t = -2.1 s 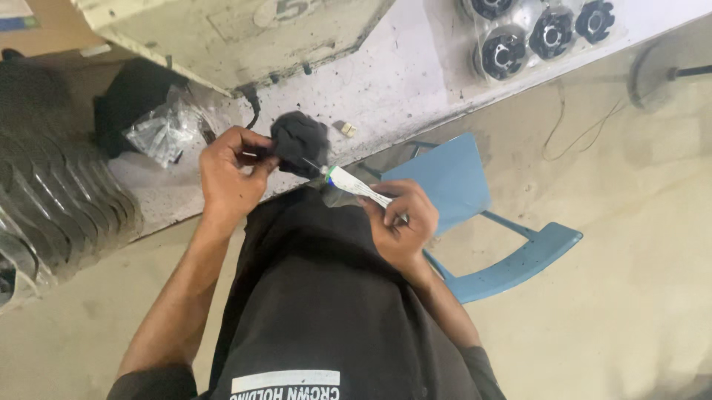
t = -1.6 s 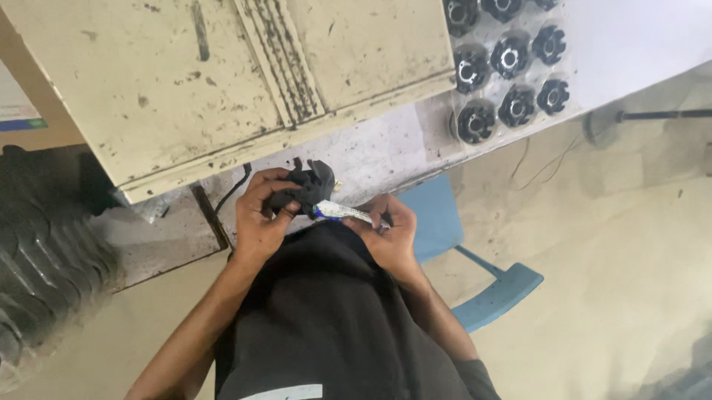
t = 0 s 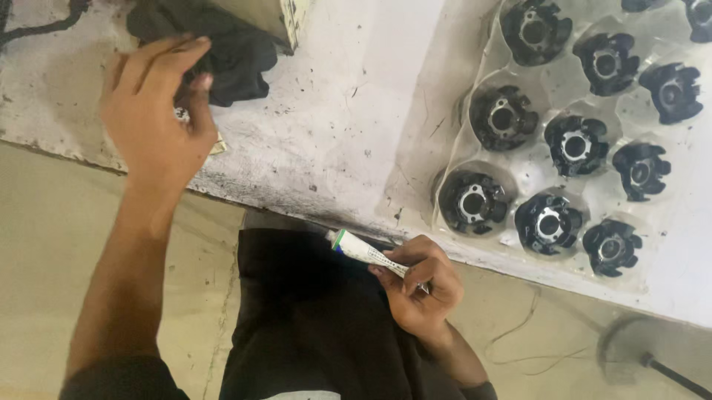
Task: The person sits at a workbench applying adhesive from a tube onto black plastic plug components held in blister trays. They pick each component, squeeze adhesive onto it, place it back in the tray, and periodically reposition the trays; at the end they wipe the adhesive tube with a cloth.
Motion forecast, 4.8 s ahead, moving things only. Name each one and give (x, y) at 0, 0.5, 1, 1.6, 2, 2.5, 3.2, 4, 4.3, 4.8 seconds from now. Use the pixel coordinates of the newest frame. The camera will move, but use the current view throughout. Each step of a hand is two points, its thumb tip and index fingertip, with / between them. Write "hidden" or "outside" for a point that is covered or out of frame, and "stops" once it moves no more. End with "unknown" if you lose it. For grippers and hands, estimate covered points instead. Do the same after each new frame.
white adhesive tube: (365, 252) (359, 282) (351, 230) (346, 214) (324, 238) (306, 257) (318, 252) (311, 263) (308, 267) (313, 270)
dark gray cloth: (222, 56) (207, 41) (256, 108) (282, 157) (276, 174) (282, 193) (261, 231) (270, 241) (272, 245) (278, 254)
left hand: (203, 76)/(205, 55) (238, 85)/(261, 70) (249, 115)/(253, 99) (275, 201)/(274, 186) (278, 214)/(271, 215) (272, 215)/(267, 211) (257, 246)/(247, 247) (261, 253)/(260, 253) (266, 256)/(265, 259) (277, 266)/(272, 267)
right hand: (375, 262)/(411, 284) (365, 294)/(398, 323) (361, 244)/(389, 273) (352, 226)/(379, 249) (336, 247)/(363, 275) (325, 269)/(334, 294) (346, 275)/(349, 259) (331, 290)/(334, 276) (330, 288)/(324, 278) (332, 287)/(324, 282)

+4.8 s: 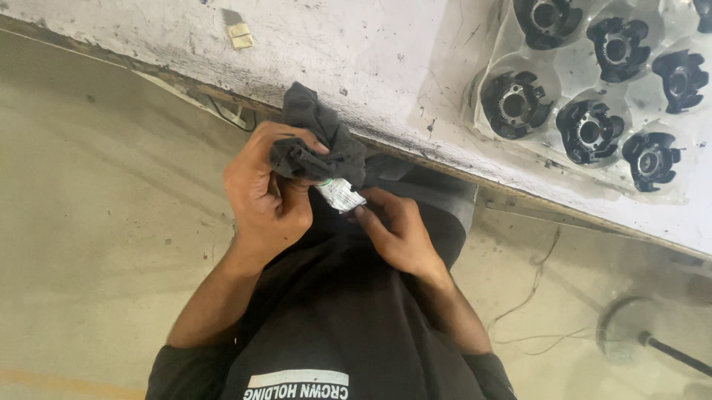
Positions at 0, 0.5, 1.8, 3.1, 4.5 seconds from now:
white adhesive tube: (338, 193) (322, 196) (333, 203) (342, 202) (343, 203)
dark gray cloth: (316, 140) (299, 130) (310, 135) (318, 138) (318, 135)
left hand: (313, 157)/(312, 148) (293, 142)/(292, 129) (308, 152)/(303, 139) (322, 156)/(318, 149) (317, 156)/(315, 138)
right hand: (359, 210)/(350, 208) (351, 227)/(344, 221) (350, 226)/(341, 224) (347, 230)/(343, 227) (367, 211)/(345, 226)

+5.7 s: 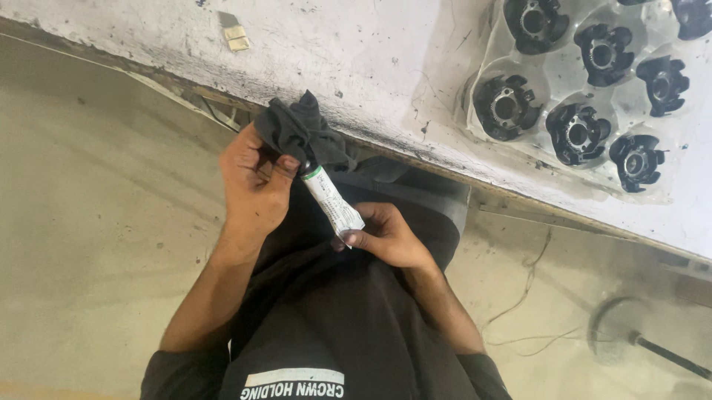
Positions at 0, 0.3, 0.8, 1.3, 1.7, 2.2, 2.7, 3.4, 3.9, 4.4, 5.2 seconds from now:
white adhesive tube: (330, 201) (331, 199) (335, 197) (332, 200) (335, 209) (327, 202) (331, 211) (308, 195) (322, 199) (332, 219) (338, 182)
dark gray cloth: (303, 132) (304, 130) (305, 129) (309, 134) (307, 135) (302, 105) (311, 115) (279, 110) (304, 109) (328, 127) (289, 136)
left hand: (298, 152)/(297, 132) (300, 149)/(298, 131) (302, 148)/(299, 132) (303, 156)/(305, 134) (304, 150)/(301, 137) (290, 120)/(290, 103) (292, 123)/(295, 110) (275, 129)/(272, 113) (294, 123)/(295, 110) (318, 135)/(322, 122) (292, 152)/(278, 136)
right hand: (348, 239)/(339, 231) (347, 240)/(341, 236) (348, 230)/(338, 219) (339, 231)/(341, 232) (344, 245)/(333, 245) (362, 253)/(360, 243) (364, 275)/(350, 267) (341, 242)/(327, 240) (330, 259)/(319, 244) (331, 279)/(318, 266) (346, 211)/(347, 170)

